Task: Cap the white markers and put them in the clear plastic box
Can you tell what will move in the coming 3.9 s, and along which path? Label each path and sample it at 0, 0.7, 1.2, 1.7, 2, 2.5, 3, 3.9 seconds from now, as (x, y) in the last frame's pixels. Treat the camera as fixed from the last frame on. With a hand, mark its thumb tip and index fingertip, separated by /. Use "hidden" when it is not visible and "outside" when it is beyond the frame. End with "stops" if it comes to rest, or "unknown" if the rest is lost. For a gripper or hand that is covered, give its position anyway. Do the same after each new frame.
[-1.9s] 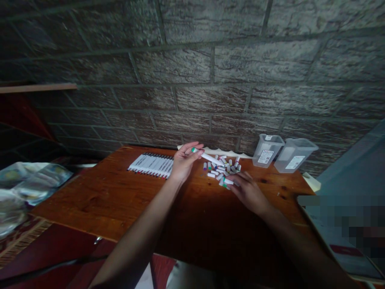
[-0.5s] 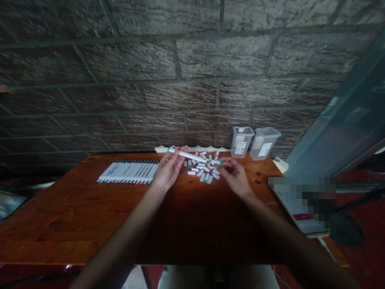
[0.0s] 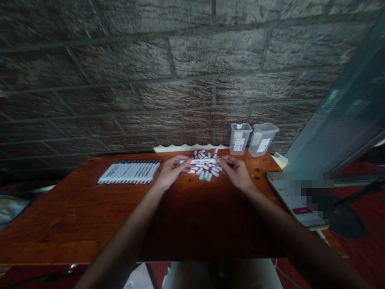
white marker with green end: (199, 161) (218, 182) (215, 182) (206, 169) (207, 167) (209, 167) (208, 166) (253, 108)
white cap with green tip: (214, 161) (232, 180) (228, 182) (218, 168) (221, 165) (224, 163) (224, 164) (243, 124)
left hand: (192, 161)/(192, 160) (214, 186)/(210, 190) (212, 187)/(210, 186) (203, 175)/(204, 168) (202, 173)/(203, 167) (202, 174)/(203, 167) (201, 173)/(200, 165) (194, 163)/(195, 157)
right hand: (218, 160)/(217, 162) (242, 146)/(222, 159) (228, 153)/(218, 167) (217, 161)/(225, 176) (222, 157)/(229, 173) (225, 156)/(233, 168) (224, 157)/(230, 171) (243, 114)/(248, 115)

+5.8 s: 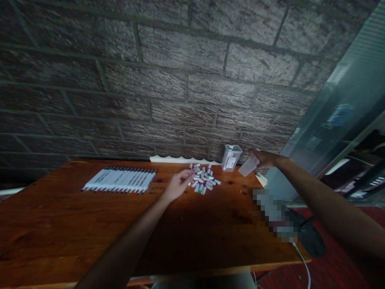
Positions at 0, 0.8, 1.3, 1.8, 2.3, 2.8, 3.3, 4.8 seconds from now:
white marker with dark tip: (150, 181) (150, 181) (150, 181) (150, 181) (150, 181) (165, 178) (181, 176) (190, 184)
white cap with green tip: (200, 189) (200, 189) (200, 189) (200, 189) (200, 189) hidden hidden (207, 180)
left hand: (195, 177)/(195, 175) (194, 176)/(195, 174) (193, 175)/(193, 173) (190, 174)/(191, 172) (185, 173)/(184, 174) unknown

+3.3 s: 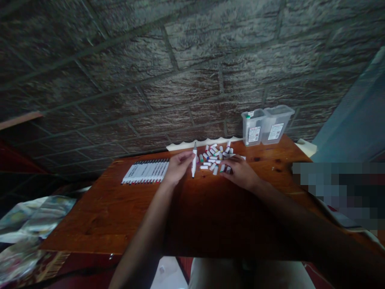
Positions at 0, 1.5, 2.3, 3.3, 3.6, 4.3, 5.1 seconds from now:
white marker with dark tip: (194, 161) (202, 168) (211, 176) (213, 170) (220, 163) (233, 156) (251, 152)
white cap with green tip: hidden (222, 162) (217, 162) (213, 165) (205, 153) (209, 159) (215, 165)
left hand: (195, 156)/(196, 154) (203, 163)/(207, 159) (211, 171)/(212, 166) (214, 166)/(214, 160) (208, 160)/(207, 157) (212, 163)/(212, 159) (218, 170)/(216, 165)
right hand: (222, 174)/(220, 168) (222, 169)/(219, 158) (218, 173)/(220, 153) (213, 175)/(220, 168) (220, 166)/(227, 163) (228, 158)/(226, 149) (234, 153)/(232, 154)

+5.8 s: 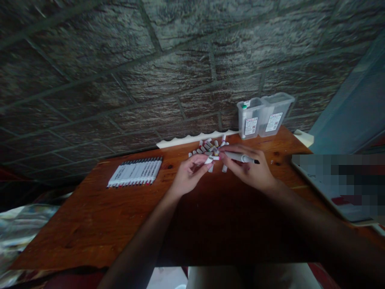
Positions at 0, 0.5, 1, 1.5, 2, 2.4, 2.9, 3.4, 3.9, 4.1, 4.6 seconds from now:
white marker with dark tip: (238, 157) (245, 150) (246, 149) (236, 162) (234, 158) (237, 158) (232, 156) (224, 159) (237, 144) (238, 146) (243, 141)
white cap with green tip: (209, 161) (209, 160) (209, 164) (207, 164) (198, 158) (204, 163) (199, 160) (195, 153) (190, 150) (191, 148) (200, 155)
left hand: (213, 167)/(212, 161) (213, 167)/(212, 161) (213, 169)/(210, 161) (207, 166)/(211, 162) (201, 162)/(203, 156) (204, 164)/(209, 161) (200, 162)/(202, 158) (198, 159)/(198, 148) (194, 156)/(195, 144) (194, 152)/(194, 143) (201, 157)/(201, 150)
right hand: (225, 157)/(220, 152) (227, 154)/(225, 149) (228, 153)/(227, 155) (220, 165)/(218, 164) (220, 164)/(223, 169) (220, 163)/(217, 165) (218, 162)/(225, 172) (215, 167)/(215, 166) (224, 153)/(222, 150) (228, 144)/(231, 154) (231, 141)/(230, 147)

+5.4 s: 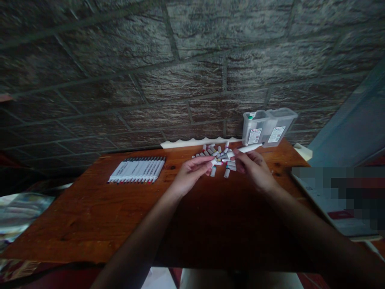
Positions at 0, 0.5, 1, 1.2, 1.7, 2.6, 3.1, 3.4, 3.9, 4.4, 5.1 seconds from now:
white marker with dark tip: (244, 150) (237, 156) (233, 159) (233, 158) (239, 164) (237, 162) (237, 162) (237, 161) (237, 162) (240, 159) (242, 161)
white cap with green tip: (214, 162) (211, 162) (209, 161) (209, 163) (215, 170) (214, 168) (216, 170) (215, 168) (216, 169) (222, 168) (221, 168)
left hand: (212, 166)/(214, 158) (214, 169)/(213, 160) (213, 167)/(212, 158) (214, 169)/(215, 159) (219, 176)/(222, 170) (219, 173)/(220, 165) stops
right hand: (234, 151)/(236, 162) (227, 159)/(226, 161) (227, 157)/(223, 166) (226, 159)/(224, 168) (230, 157)/(235, 169) (229, 155)/(237, 168) (230, 153)/(237, 168) (229, 152)/(238, 166) (229, 157)/(233, 167) (234, 151)/(243, 165) (234, 154)/(240, 167)

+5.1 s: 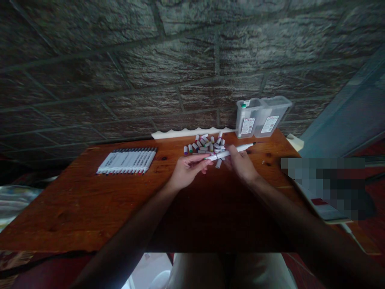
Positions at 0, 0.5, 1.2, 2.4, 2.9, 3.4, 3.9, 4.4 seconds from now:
white marker with dark tip: (233, 151) (228, 149) (225, 147) (224, 148) (225, 151) (229, 148) (228, 151) (231, 155)
white cap with green tip: (212, 158) (207, 156) (205, 154) (203, 157) (204, 158) (209, 155) stops
left hand: (210, 163)/(212, 155) (206, 161)/(206, 153) (204, 159)/(205, 151) (206, 162)/(207, 154) (209, 163)/(209, 154) (204, 157)/(207, 152) (203, 155)/(204, 157) (202, 153)/(204, 158)
right hand: (226, 145)/(230, 157) (221, 142)/(224, 157) (220, 145)/(223, 154) (218, 148)/(219, 153) (223, 140)/(224, 157) (227, 139)/(226, 150) (226, 140)/(233, 156) (230, 142)/(236, 162)

